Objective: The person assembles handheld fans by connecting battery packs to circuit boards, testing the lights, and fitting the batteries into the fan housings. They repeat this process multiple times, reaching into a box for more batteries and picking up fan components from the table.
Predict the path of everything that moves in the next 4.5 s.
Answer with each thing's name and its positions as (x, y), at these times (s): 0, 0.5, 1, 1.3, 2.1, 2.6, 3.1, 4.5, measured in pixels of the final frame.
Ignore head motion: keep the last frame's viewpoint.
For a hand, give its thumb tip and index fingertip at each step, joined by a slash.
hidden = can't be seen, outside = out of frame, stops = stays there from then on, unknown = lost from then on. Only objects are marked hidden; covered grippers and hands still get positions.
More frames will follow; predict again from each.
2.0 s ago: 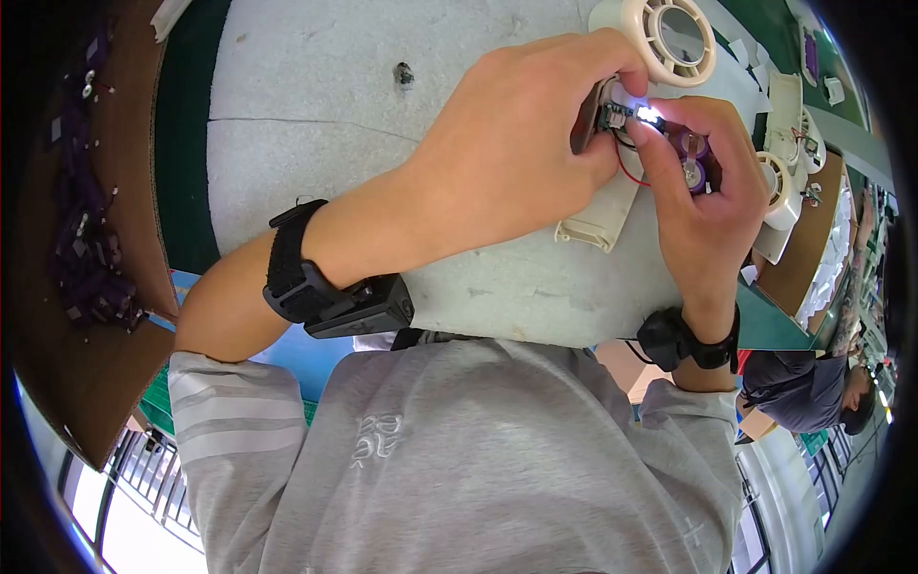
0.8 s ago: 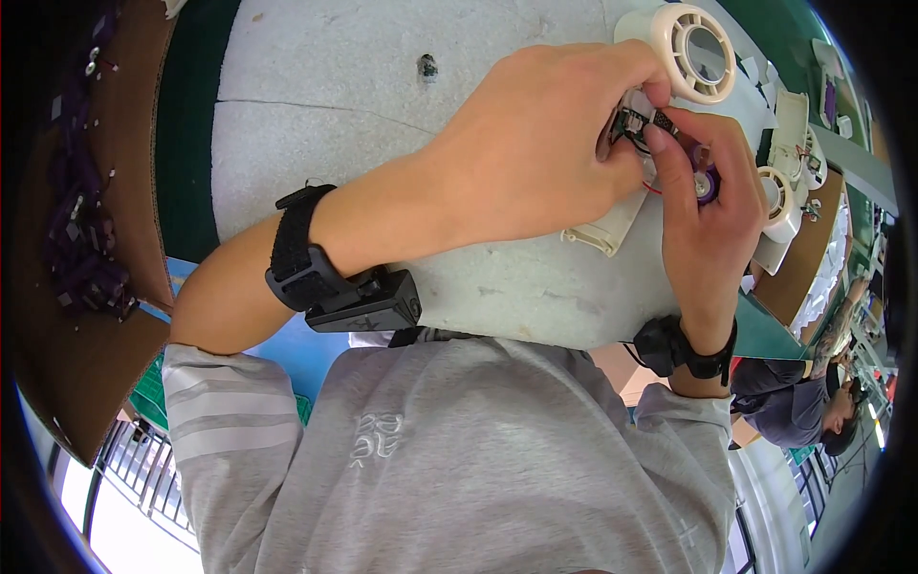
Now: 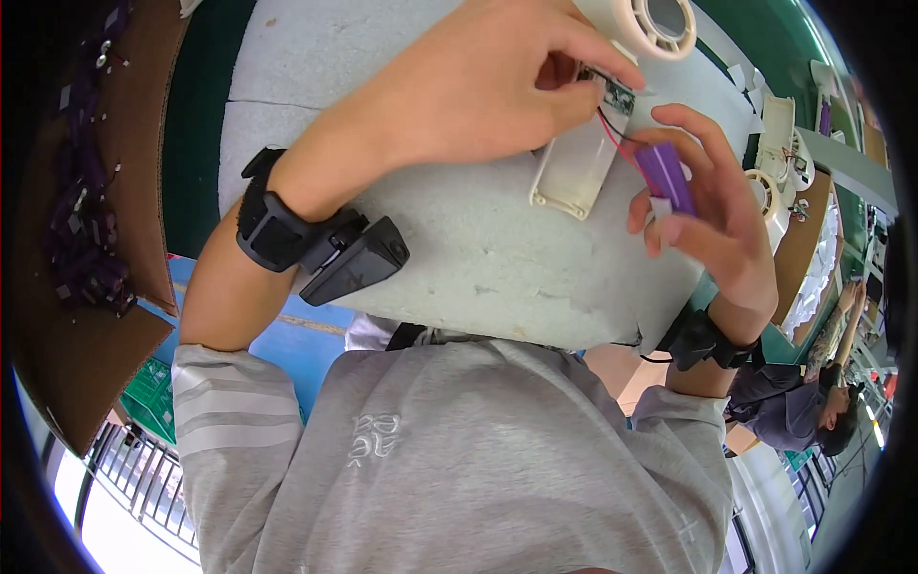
white handheld fan housing: (610, 98) (598, 88) (588, 101) (584, 90) (564, 81) (586, 86) (583, 94) (591, 98)
purple battery pack: (666, 181) (654, 155) (636, 152) (636, 145) (630, 143) (666, 153) (646, 211) (582, 190)
small green circuit board: (608, 90) (605, 85) (598, 98) (603, 93) (594, 94) (605, 91) (602, 96) (618, 110)
left hand: (592, 99)/(637, 84) (568, 88)/(619, 85) (567, 104)/(621, 92) (566, 100)/(623, 87) (563, 101)/(613, 82) (573, 98)/(624, 82) (566, 105)/(618, 87) (589, 109)/(623, 98)
right hand: (662, 199)/(656, 127) (690, 160)/(699, 136) (657, 192)/(666, 176) (655, 188)/(661, 177) (649, 174)/(656, 168) (824, 251)/(835, 231) (645, 213)/(652, 108) (580, 233)/(601, 146)

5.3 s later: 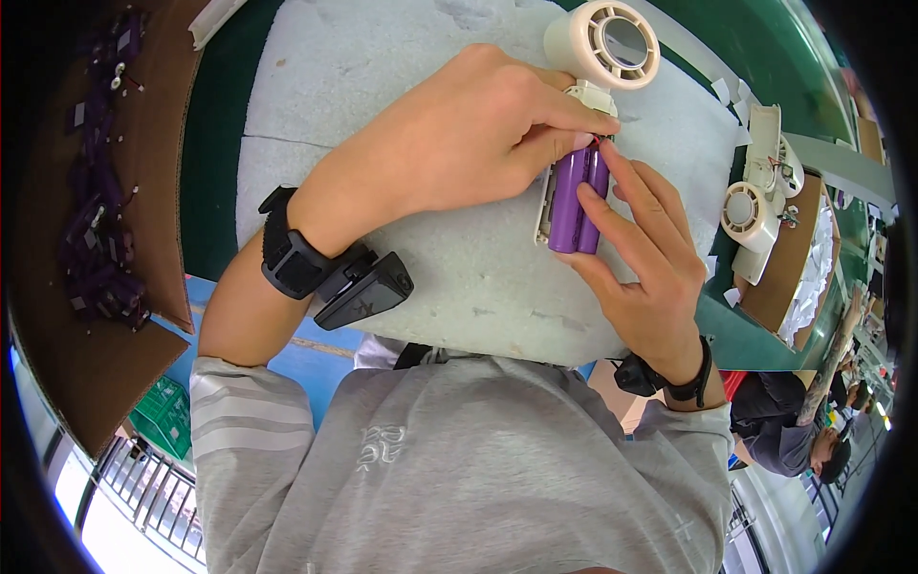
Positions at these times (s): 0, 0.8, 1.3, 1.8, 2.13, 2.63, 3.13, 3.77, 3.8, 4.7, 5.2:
white handheld fan housing: (588, 115) (601, 110) (607, 105) (594, 125) (624, 81) (820, 71) stops
purple battery pack: (578, 198) (580, 192) (587, 183) (578, 197) (605, 142) (813, 71) stops
white handheld fan housing: (218, 14) (218, 14) (218, 14) (218, 14) (218, 14) (218, 14) (218, 14) (218, 14) (218, 14) (598, 128) (586, 126)
left hand: (571, 139)/(609, 124) (577, 157)/(614, 119) (573, 176)/(605, 136) (560, 188)/(605, 136) (567, 145)/(602, 85) outside unknown
right hand: (566, 253)/(582, 193) (571, 239)/(604, 225) (568, 222)/(609, 152) (565, 248)/(588, 164) (604, 174)/(638, 103) (611, 166)/(612, 152) (597, 179)/(600, 174) (595, 174)/(598, 169) (595, 173)/(597, 168) (620, 159)/(663, 91) (588, 165)/(607, 104)

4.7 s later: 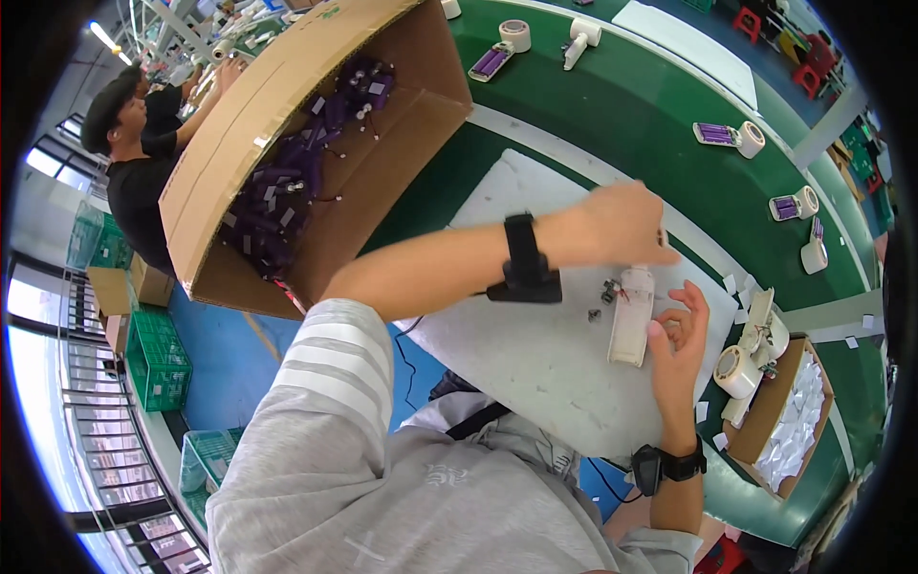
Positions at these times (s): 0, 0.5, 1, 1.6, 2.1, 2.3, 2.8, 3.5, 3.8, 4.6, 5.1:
white handheld fan housing: (635, 291) (631, 296) (636, 300) (643, 294) (651, 303) (651, 305) (652, 308) (649, 309) stops
purple battery pack: hidden hidden hidden (665, 335) (698, 336) (680, 344) (665, 353) (664, 347) (659, 351) (691, 348) (672, 351)
small green circuit board: (610, 291) (609, 296) (609, 296) (616, 297) (621, 298) (622, 307) (629, 312) (630, 314) (626, 319) (624, 313) (622, 295)
left hand: (664, 252)/(638, 210) (365, 66)/(346, 61) (347, 57)/(342, 65) (647, 339)/(661, 308) (626, 326)/(642, 291) (619, 325)/(629, 305) (621, 321)/(634, 313) (622, 318)/(641, 315) (610, 306)/(631, 316) (613, 327)/(635, 323) (636, 320)/(633, 316)
right hand: (649, 322)/(684, 281) (630, 326)/(650, 288) (638, 328)/(658, 293) (635, 338)/(658, 303) (666, 323)/(680, 322) (649, 328)/(666, 325) (634, 337)/(652, 325) (632, 341)/(648, 326) (630, 343)/(645, 327) (655, 335)/(674, 323) (641, 337)/(655, 320)

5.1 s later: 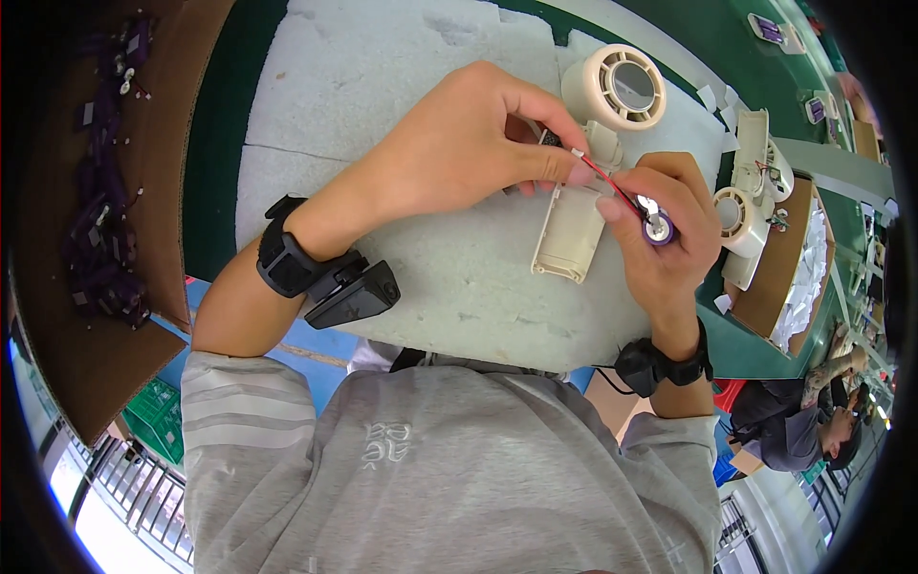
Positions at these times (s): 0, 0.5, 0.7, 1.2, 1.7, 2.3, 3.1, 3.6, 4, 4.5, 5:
purple battery pack: (656, 221) (650, 219) (642, 222) (639, 225) (635, 217) (632, 229) (641, 200) (643, 193) (640, 186) (658, 199) (659, 205)
small green circuit board: (549, 139) (552, 141) (553, 142) (555, 144) (562, 136) (579, 144) (600, 146) (606, 151) (607, 148) (606, 160) (605, 164)
left hand: (585, 179)/(577, 168) (577, 169)/(575, 163) (577, 176)/(577, 166) (539, 181)/(579, 147) (545, 170)/(575, 134) (543, 170)/(585, 135) (554, 162)/(587, 130) (566, 158)/(590, 135) (566, 158)/(588, 135) (575, 182)/(605, 134) (573, 185)/(608, 145)
right hand: (598, 200)/(618, 172) (596, 188)/(608, 173) (590, 190)/(596, 175) (582, 194)/(588, 182) (578, 184)/(586, 179) (579, 190)/(589, 182) (596, 169)/(620, 140) (597, 165)/(615, 127) (597, 163)/(614, 127) (617, 181)/(627, 155) (619, 184)/(626, 160)

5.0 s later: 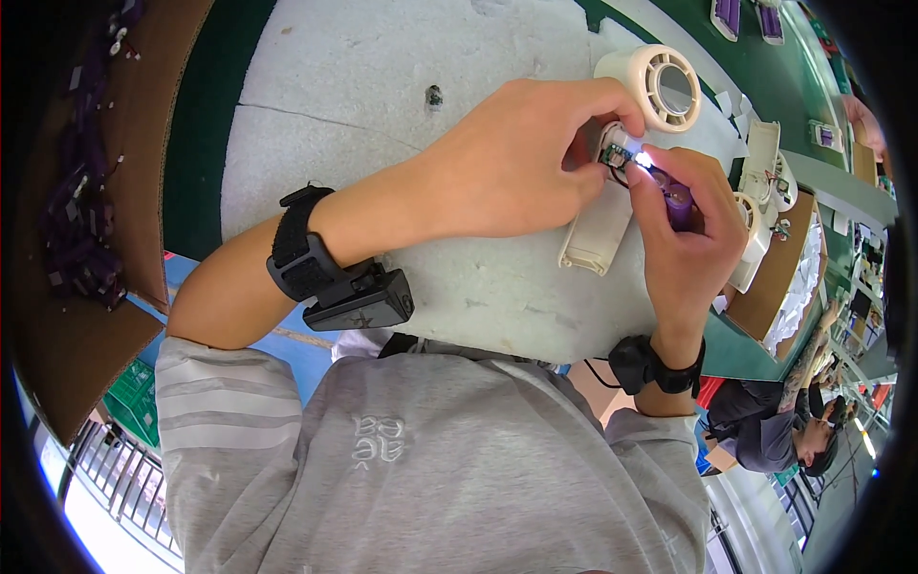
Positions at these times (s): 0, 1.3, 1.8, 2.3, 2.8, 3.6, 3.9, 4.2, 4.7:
white handheld fan housing: (622, 155) (620, 153) (620, 155) (617, 156) (618, 152) (596, 122) (593, 123) (598, 124) (603, 124)
purple battery pack: (677, 202) (672, 217) (673, 215) (675, 214) (672, 197) (636, 183) stops
small green circuit board: (627, 155) (623, 160) (622, 159) (630, 161) (616, 148) (592, 128) (585, 138) (591, 137) (596, 133)
left hand: (593, 173)/(632, 136) (593, 175)/(634, 133) (595, 175)/(635, 137) (591, 156)/(631, 147) (594, 161)/(639, 155) (559, 141)/(606, 129) (555, 145)/(602, 134) (558, 144)/(609, 134) (561, 131)/(615, 123)
right hand: (637, 177)/(648, 154) (634, 178)/(648, 155) (633, 178)/(645, 155) (634, 176)/(656, 162) (627, 175)/(647, 163) (662, 191)/(674, 179) (643, 211)/(654, 200) (640, 209)/(648, 195) (652, 206)/(656, 193)

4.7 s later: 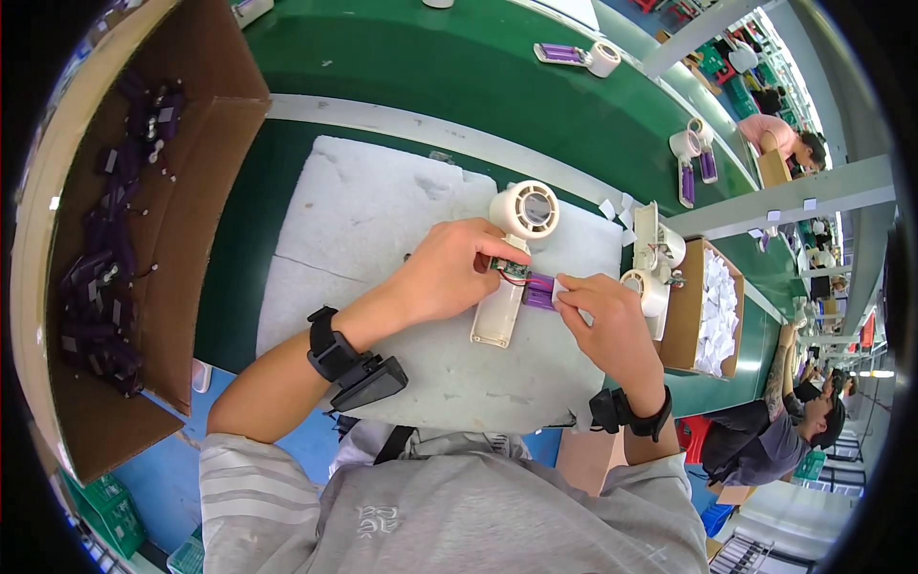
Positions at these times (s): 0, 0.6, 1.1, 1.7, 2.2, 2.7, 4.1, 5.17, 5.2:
white handheld fan housing: (514, 261) (512, 263) (508, 255) (500, 252) (501, 254) (502, 255) (505, 251) (607, 133) (607, 122)
purple battery pack: (542, 291) (546, 294) (547, 290) (546, 322) (563, 313) (506, 323) (499, 306) (596, 147) (596, 135)
left hand: (488, 273)/(522, 258) (493, 281)/(524, 264) (493, 272)/(522, 253) (486, 276)/(510, 251) (486, 280)/(513, 254) (486, 272)/(515, 255) (490, 287)/(513, 258) (510, 241)/(507, 224) (508, 238)/(502, 224)
right hand: (561, 306)/(561, 296) (575, 298)/(576, 290) (571, 271)/(567, 233) (561, 348)/(528, 261) (567, 357)/(546, 251) (502, 354)/(504, 295) (501, 342)/(511, 308) (578, 186)/(609, 143) (586, 167)/(617, 122)

